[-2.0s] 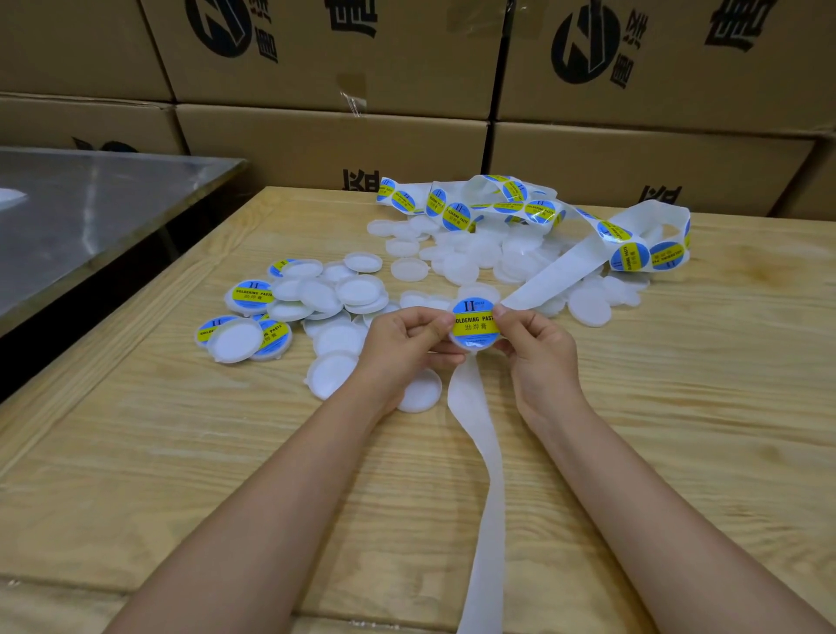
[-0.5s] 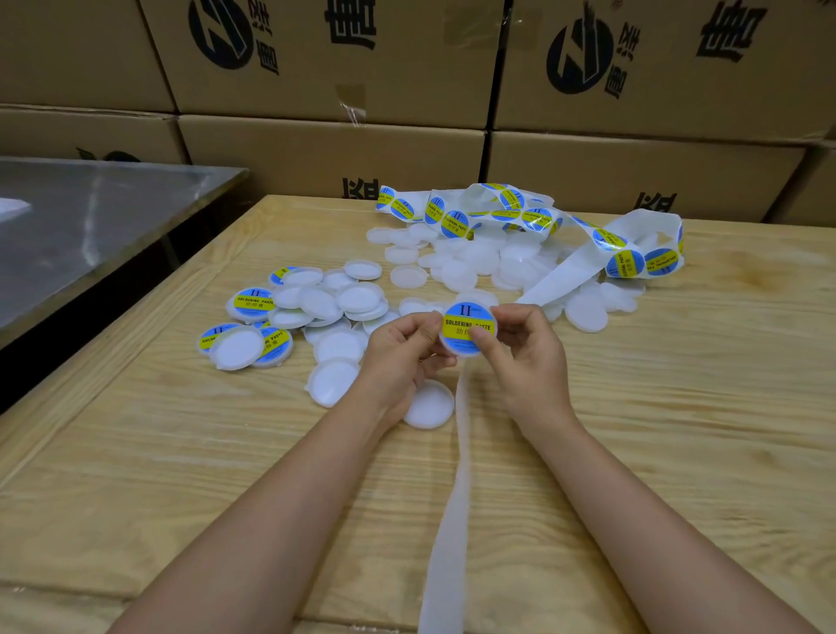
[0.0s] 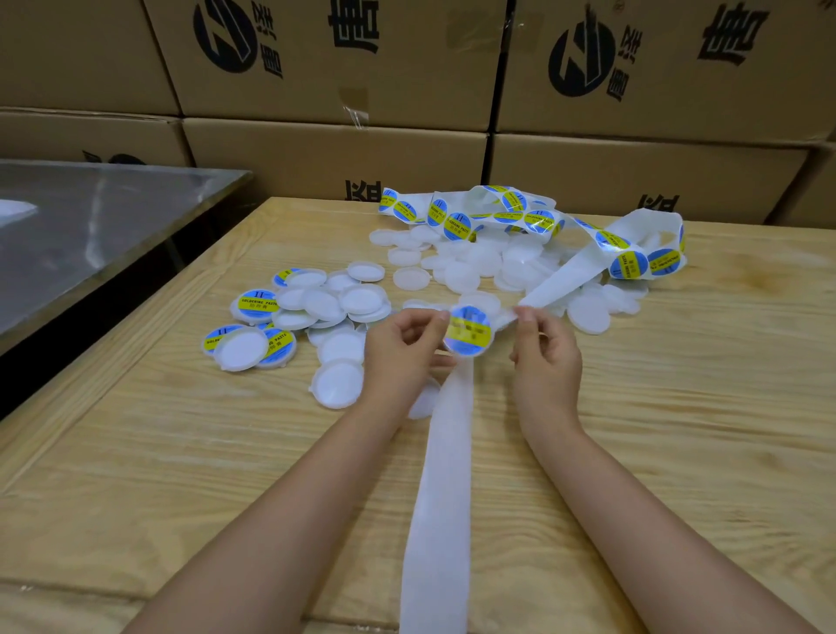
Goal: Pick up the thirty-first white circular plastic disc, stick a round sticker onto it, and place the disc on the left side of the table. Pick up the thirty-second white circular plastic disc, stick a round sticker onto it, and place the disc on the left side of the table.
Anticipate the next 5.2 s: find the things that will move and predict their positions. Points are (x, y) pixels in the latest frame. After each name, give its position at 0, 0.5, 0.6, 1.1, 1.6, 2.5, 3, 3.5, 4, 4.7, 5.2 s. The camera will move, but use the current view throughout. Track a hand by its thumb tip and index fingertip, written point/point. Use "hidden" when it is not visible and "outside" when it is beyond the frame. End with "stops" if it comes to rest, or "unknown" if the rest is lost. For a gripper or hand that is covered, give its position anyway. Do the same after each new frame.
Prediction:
white plastic disc: (468, 331) (409, 300) (422, 301) (392, 331) stops
long strip of round stickers: (549, 290) (546, 290) (543, 295) (526, 324) (540, 344) (546, 356) (533, 354) (528, 353) (526, 351) (531, 357) (500, 393)
round blue and yellow sticker: hidden hidden hidden hidden hidden (531, 361) (531, 361) (531, 361) (525, 357) (546, 368) (521, 302)
left hand: (441, 314)/(445, 318) (389, 291)/(393, 291) (408, 296)/(414, 298) (468, 322)/(462, 308) (497, 374)/(536, 319) (568, 411)/(565, 395) (549, 405)/(539, 381) (535, 382)/(522, 383) (533, 387)/(522, 383) (528, 389)/(521, 386) (488, 360)/(485, 341)
right hand: (524, 312)/(515, 307) (491, 321)/(495, 292) (486, 326)/(482, 304) (526, 330)/(541, 297) (539, 280)/(536, 306) (552, 319)/(592, 290) (535, 358)/(533, 336) (527, 353)/(518, 333) (533, 355)/(532, 349) (548, 342)/(566, 365) (534, 320)/(539, 321)

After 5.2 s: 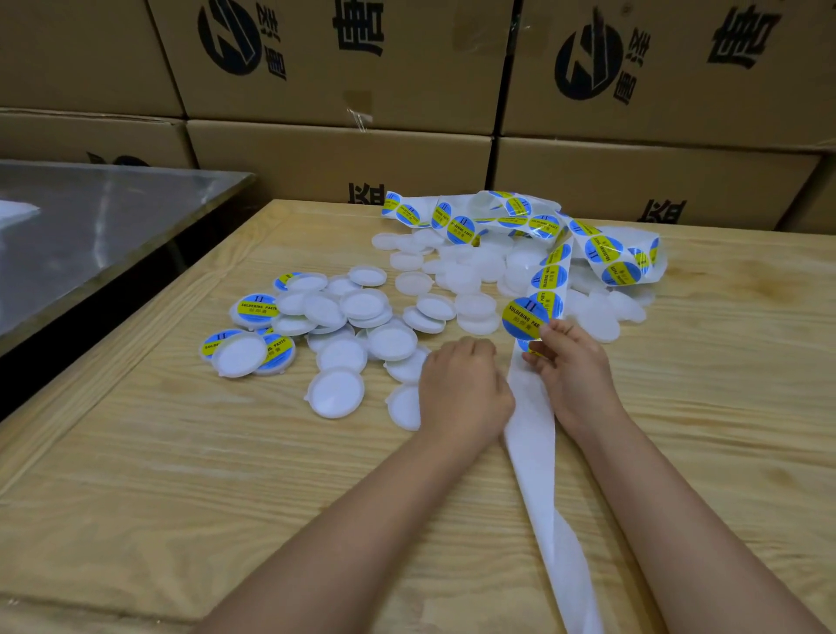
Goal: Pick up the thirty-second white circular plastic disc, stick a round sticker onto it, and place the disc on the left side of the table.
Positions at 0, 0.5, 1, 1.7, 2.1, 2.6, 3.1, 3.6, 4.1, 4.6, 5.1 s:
white plastic disc: (478, 323) (491, 336) (505, 351) (493, 346) (492, 355) (490, 359) (486, 361) (488, 356) (484, 333) (485, 351) (445, 341)
long strip of round stickers: (528, 373) (528, 373) (528, 373) (528, 373) (528, 373) (528, 373) (528, 373) (528, 373) (528, 373) (528, 373) (504, 381)
round blue and yellow sticker: (525, 318) (546, 308) (531, 297) (510, 356) (509, 370) (504, 375) (496, 377) (494, 371) (485, 351) (486, 367) hidden
left hand: (490, 369)/(488, 349) (487, 345)/(482, 339) (478, 343)/(494, 343) (466, 340)/(473, 330) (468, 339)/(483, 334) (470, 344)/(481, 344) (462, 350)/(475, 351) (463, 344)/(473, 342) (458, 331)/(463, 320) (457, 332)/(471, 326) (406, 311)/(409, 306)
right hand: (538, 328)/(542, 330) (547, 324)/(552, 317) (508, 335)/(525, 298) (519, 330)/(503, 330) (508, 336)/(498, 343) (502, 340)/(501, 356) (493, 350)/(506, 359) (498, 335)/(500, 336) (468, 344)/(493, 313) (507, 329)/(509, 336) (532, 340)/(530, 324)

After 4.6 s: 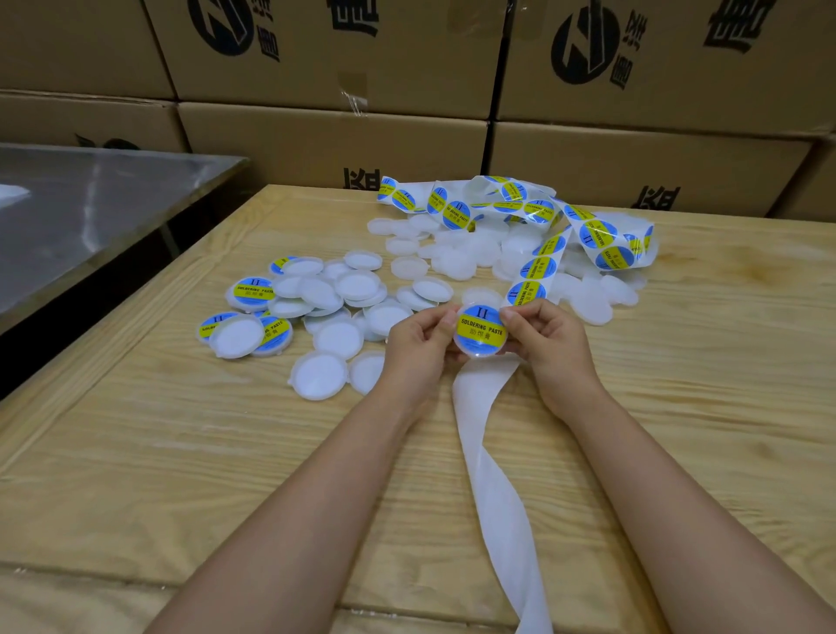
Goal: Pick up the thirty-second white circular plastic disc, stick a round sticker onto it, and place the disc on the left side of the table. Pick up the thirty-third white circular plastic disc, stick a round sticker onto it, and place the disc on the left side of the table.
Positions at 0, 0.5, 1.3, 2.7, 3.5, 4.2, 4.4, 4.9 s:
white plastic disc: (479, 331) (443, 322) (385, 307) stops
white plastic disc: (481, 297) (481, 297) (481, 297) (490, 320) (479, 313) (488, 318) stops
long strip of round stickers: (481, 376) (497, 355) (511, 365) (511, 372) stops
round blue and yellow sticker: hidden (510, 326) (512, 341) (531, 313) (510, 298) (492, 317) (490, 318) (484, 319)
left hand: (453, 313)/(466, 308) (402, 293)/(405, 288) (492, 381)/(481, 390) (485, 326)/(477, 324) (458, 306)/(466, 307) (468, 312)/(479, 313) (468, 312)/(480, 313) (465, 318)/(472, 320)
right hand: (501, 310)/(503, 317) (526, 321)/(524, 306) (511, 336)/(519, 320) (540, 303)/(528, 314) (523, 297)/(516, 293) (505, 308)/(504, 304) (505, 308)/(506, 304) (493, 313)/(502, 317)

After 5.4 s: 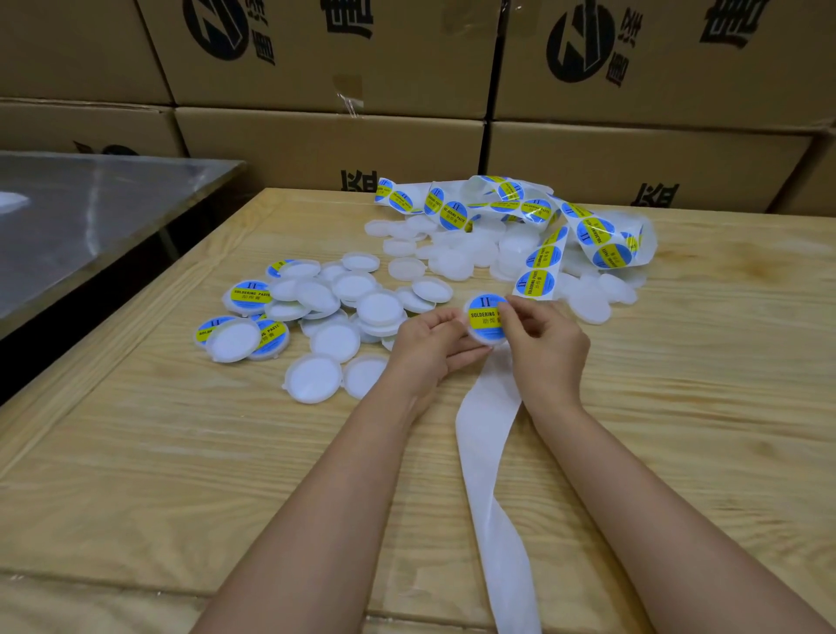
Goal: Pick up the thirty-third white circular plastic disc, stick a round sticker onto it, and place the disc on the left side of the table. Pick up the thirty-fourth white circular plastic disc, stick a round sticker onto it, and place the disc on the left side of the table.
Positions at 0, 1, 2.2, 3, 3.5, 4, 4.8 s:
white plastic disc: (487, 318) (477, 321) (352, 289) (343, 299) stops
white plastic disc: (589, 303) (589, 303) (589, 303) (576, 297) (558, 320) (533, 327) (490, 340)
long strip of round stickers: (495, 375) (495, 375) (503, 361) (509, 353) (483, 349) (503, 343) (540, 374)
left hand: (467, 317)/(479, 317) (449, 312)/(463, 310) (344, 302)/(346, 304) (504, 378)/(505, 359) (475, 348)/(492, 325) (500, 343)/(508, 313) (537, 374)/(508, 396)
right hand: (503, 304)/(507, 290) (486, 315)/(504, 319) (527, 330)/(519, 329) (570, 313)/(584, 288) (563, 326)/(566, 327) (560, 335)/(543, 314) (539, 339)/(533, 324)

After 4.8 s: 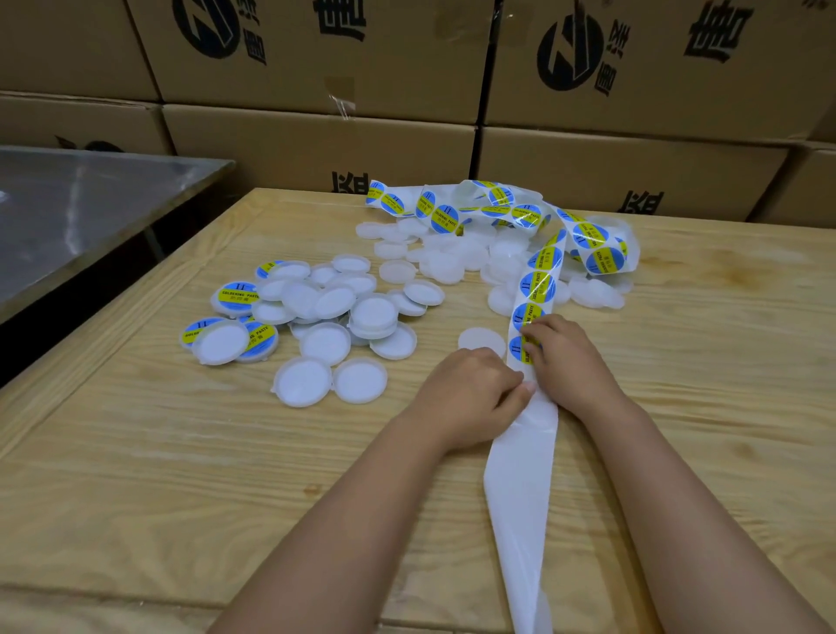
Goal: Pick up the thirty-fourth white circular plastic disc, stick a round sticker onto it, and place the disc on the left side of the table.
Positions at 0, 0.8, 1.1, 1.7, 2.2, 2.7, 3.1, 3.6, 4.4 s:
white plastic disc: (482, 344) (482, 344) (482, 344) (484, 344) (469, 329) (475, 334) (478, 315) (474, 322) (479, 329)
long strip of round stickers: (532, 379) (530, 378) (530, 378) (510, 381) stops
round blue and yellow sticker: (522, 349) (521, 350) (517, 354) (521, 319) (511, 305) (509, 287) (519, 281) (511, 282) (487, 334)
left hand: (527, 378)/(498, 400) (524, 380)/(496, 402) (523, 380)/(497, 403) (485, 359)/(480, 335) (481, 351)/(467, 292) (452, 343)/(469, 304) (459, 318)/(456, 303) (448, 312)/(468, 313) (458, 308)/(474, 316)
right hand: (529, 343)/(523, 328) (533, 339)/(540, 341) (528, 330)/(544, 352) (546, 304)/(534, 314) (485, 330)/(505, 287) (498, 313)/(510, 286) (490, 326)/(512, 281) (491, 325)/(512, 278) (499, 318)/(489, 313)

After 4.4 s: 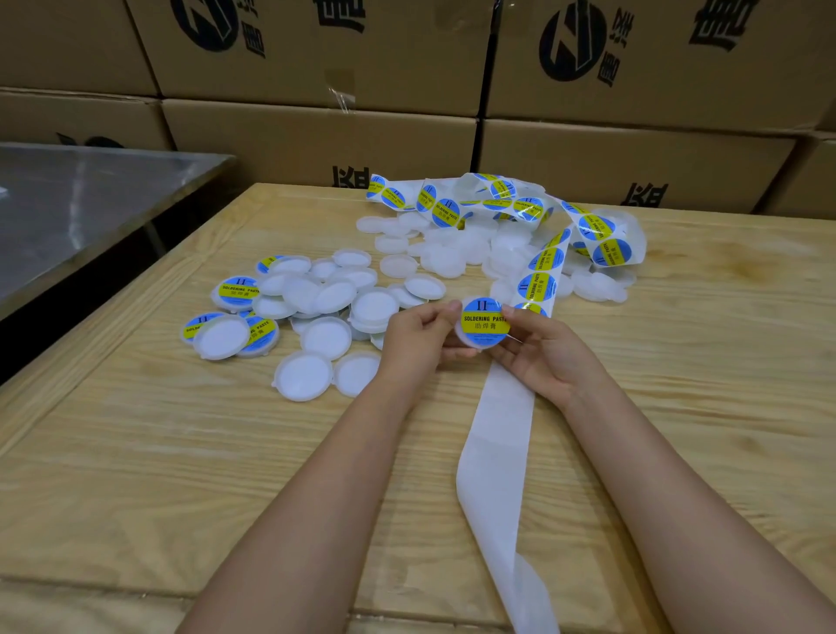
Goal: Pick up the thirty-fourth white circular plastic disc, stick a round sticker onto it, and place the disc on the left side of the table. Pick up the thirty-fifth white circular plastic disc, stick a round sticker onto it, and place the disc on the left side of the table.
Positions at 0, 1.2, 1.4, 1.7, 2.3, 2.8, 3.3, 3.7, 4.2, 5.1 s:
white plastic disc: (481, 323) (473, 320) (481, 327) (485, 323) (467, 329) (432, 312) (425, 318) stops
white plastic disc: hidden hidden hidden hidden (505, 292) (505, 292) (505, 292) (510, 295) (482, 311) (482, 352)
long strip of round stickers: (507, 387) (507, 387) (507, 387) (507, 387) (507, 387) (519, 356) (538, 362) (540, 358) (541, 368) (528, 366)
round blue and yellow sticker: (485, 322) (473, 320) (481, 327) (485, 323) (468, 329) hidden hidden hidden hidden hidden
left hand: (459, 301)/(475, 310) (451, 304)/(468, 317) (461, 308)/(476, 319) (466, 306)/(476, 314) (443, 302)/(456, 318) (426, 332)/(421, 334) (486, 349)/(495, 331) (514, 316)/(502, 295) (481, 310)/(480, 311) (479, 336)/(459, 332)
right hand: (500, 311)/(490, 306) (485, 311)/(511, 261) (491, 301)/(492, 313) (468, 306)/(490, 310) (489, 312)/(488, 322) (536, 324)/(539, 308) (549, 327)/(561, 310) (539, 334)/(549, 313) (540, 332)/(548, 308) (542, 331)/(542, 317)

